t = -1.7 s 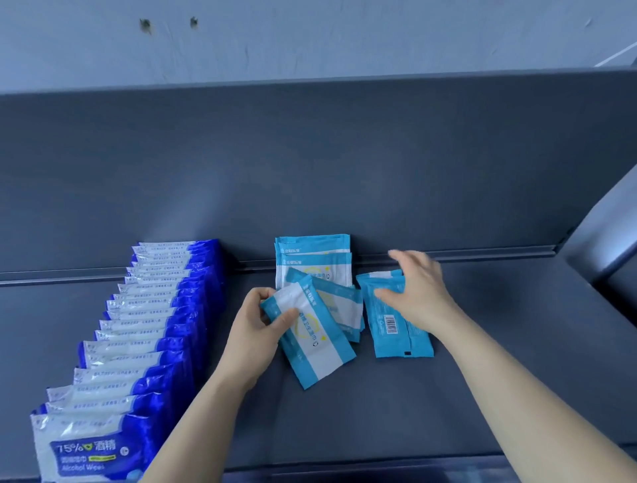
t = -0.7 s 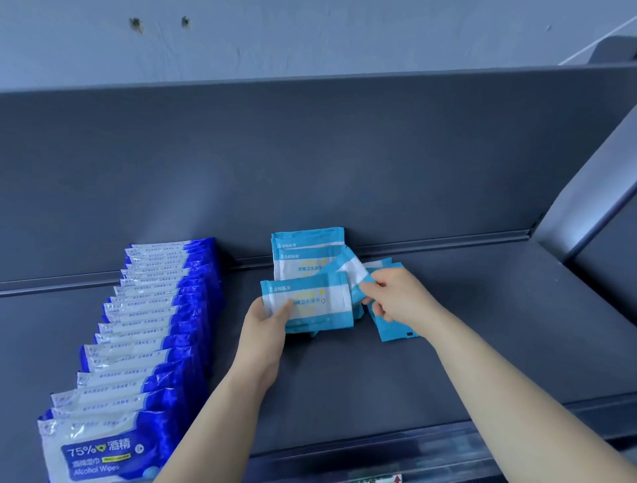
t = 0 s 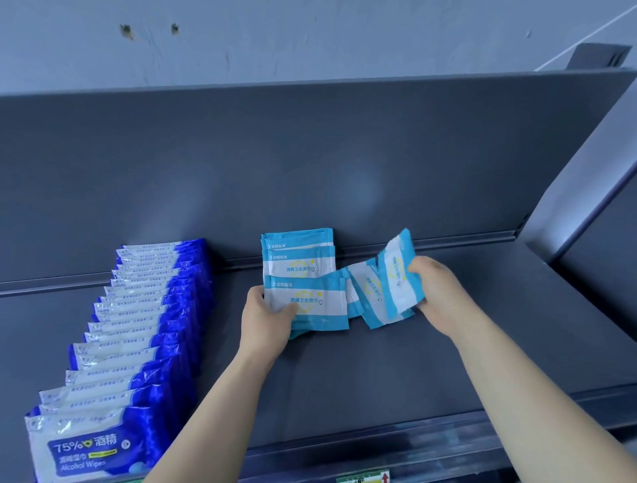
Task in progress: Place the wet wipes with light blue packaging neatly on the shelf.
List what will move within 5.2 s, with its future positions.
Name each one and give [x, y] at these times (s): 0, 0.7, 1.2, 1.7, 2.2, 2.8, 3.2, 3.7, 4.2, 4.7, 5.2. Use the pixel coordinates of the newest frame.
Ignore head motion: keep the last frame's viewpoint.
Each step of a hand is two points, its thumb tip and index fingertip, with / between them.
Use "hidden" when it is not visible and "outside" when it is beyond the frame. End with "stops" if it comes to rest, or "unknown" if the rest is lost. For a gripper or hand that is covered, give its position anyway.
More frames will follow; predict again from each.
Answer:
light blue wet wipes pack: [307, 302] [281, 302] hidden hidden hidden hidden hidden hidden hidden hidden hidden
light blue wet wipes pack: [372, 295] [372, 295] [384, 276] [318, 315] [297, 286] [298, 291] [298, 292] [301, 274] [295, 277] [305, 280] [305, 285]
light blue wet wipes pack: [400, 272] [323, 318] [313, 311] [308, 288] hidden hidden hidden hidden hidden hidden hidden
stack of light blue wet wipes packs: [299, 255] [299, 255] [299, 255] [299, 255] [296, 247] [295, 249] [296, 249] [302, 238] [296, 247] stops
left hand: [291, 302]/[277, 292] [305, 303]/[284, 286] [297, 305]/[268, 278] [290, 296]/[273, 285] [286, 282]/[264, 243] [302, 313]/[273, 240] [300, 315]/[254, 243] [302, 296]/[278, 238] [298, 289]/[276, 251] [303, 271]/[287, 257] [305, 276]/[287, 260]
right hand: [407, 270]/[397, 269] [327, 308]/[325, 294] [381, 278]/[381, 273] [318, 320]/[328, 255] [299, 286]/[323, 244] [313, 299]/[297, 244] [314, 303]/[311, 241] [311, 282]/[323, 235] [309, 281]/[317, 245] [311, 276]/[328, 240] [314, 292]/[318, 259]

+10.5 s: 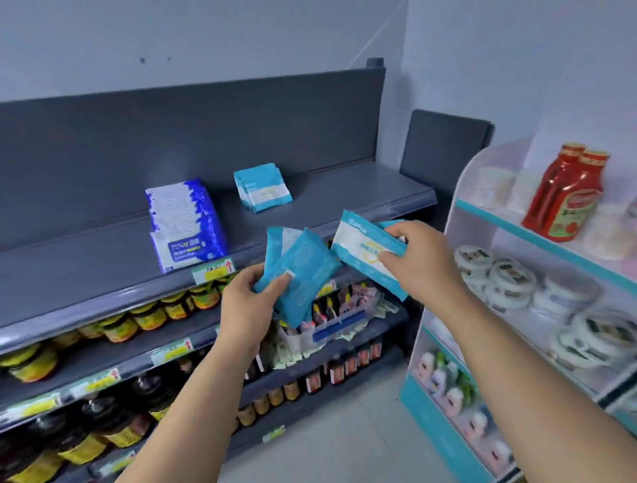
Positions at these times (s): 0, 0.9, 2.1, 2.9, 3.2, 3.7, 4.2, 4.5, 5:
bunch of light blue wet wipes packs: [297, 271] [271, 184] [262, 171] [266, 185] [265, 183] [262, 183] [260, 184] [260, 179] [265, 176]
bunch of light blue wet wipes packs: [371, 252] [316, 191] [313, 190] [314, 188] [314, 170] [290, 178] [280, 178] [279, 190] [274, 191]
left hand: [288, 274]/[282, 268] [262, 188]/[256, 184] [237, 180]/[233, 176] [256, 189]/[250, 184] [253, 190]/[249, 187] [256, 194]/[254, 195] [264, 204]/[255, 204] [256, 194]/[262, 206] [274, 208]/[248, 179]
right hand: [386, 250]/[383, 233] [323, 195]/[328, 193] [291, 174]/[287, 161] [312, 200]/[313, 195] [314, 182]/[313, 179] [292, 188]/[289, 183] [281, 187]/[282, 185] [281, 201]/[272, 190] [280, 201]/[280, 178]

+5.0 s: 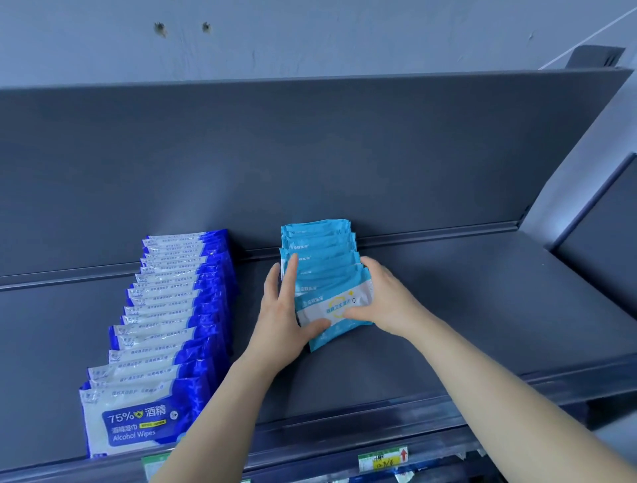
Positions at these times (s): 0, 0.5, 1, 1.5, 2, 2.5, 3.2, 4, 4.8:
bunch of light blue wet wipes packs: [335, 309] [331, 302] [341, 314] [343, 319] [335, 309] [323, 378] hidden hidden hidden
left hand: [330, 321]/[296, 256] [322, 314]/[277, 257] [330, 276]/[290, 260] [336, 327]/[316, 268] [329, 314]/[295, 269] outside unknown
right hand: [343, 311]/[353, 259] [332, 318]/[355, 270] [343, 309]/[370, 246] [344, 315]/[348, 253] [354, 307]/[378, 265] outside unknown

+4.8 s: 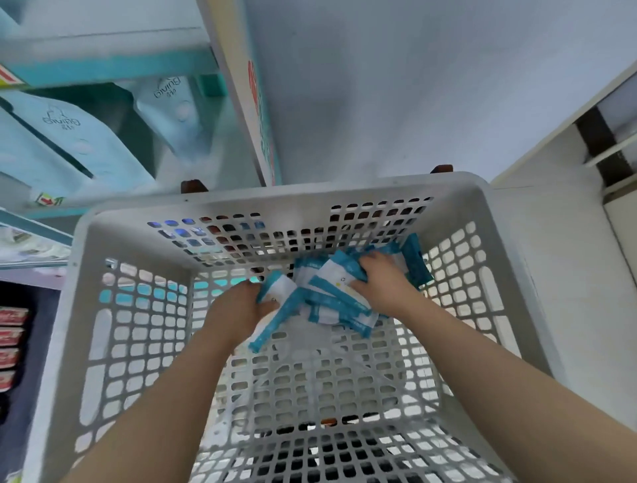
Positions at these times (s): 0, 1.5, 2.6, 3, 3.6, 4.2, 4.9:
bunch of light blue wet wipes packs: [276, 307] outside hidden outside outside hidden hidden
bunch of light blue wet wipes packs: [338, 282] [50, 304] hidden outside outside outside outside
left hand: [277, 298]/[263, 300] outside unknown
right hand: [351, 280]/[357, 274] outside unknown

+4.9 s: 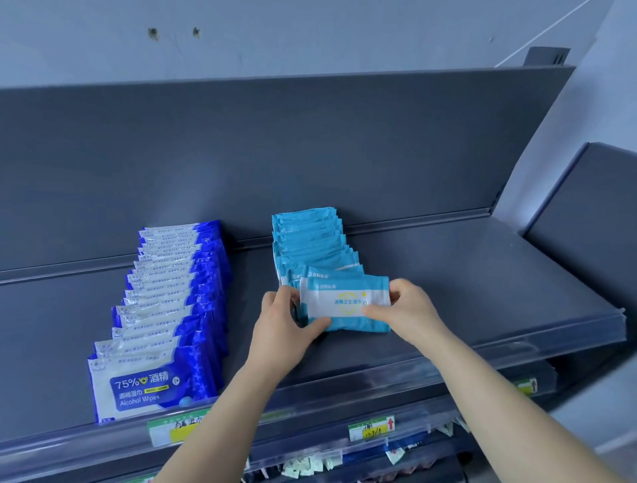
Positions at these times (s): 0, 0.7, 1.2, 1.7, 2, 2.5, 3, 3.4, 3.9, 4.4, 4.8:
bunch of light blue wet wipes packs: [317, 271] [314, 275] [313, 272] [320, 287] [320, 287] hidden hidden hidden hidden hidden hidden
bunch of light blue wet wipes packs: [343, 302] [323, 310] [321, 314] [331, 319] [331, 319] hidden hidden hidden hidden hidden hidden
left hand: [329, 319]/[304, 301] [321, 325]/[294, 291] [328, 321]/[289, 281] [379, 327]/[375, 313] outside unknown
right hand: [364, 308]/[373, 299] [336, 304]/[344, 270] [338, 307]/[348, 280] [418, 327]/[430, 292] outside unknown

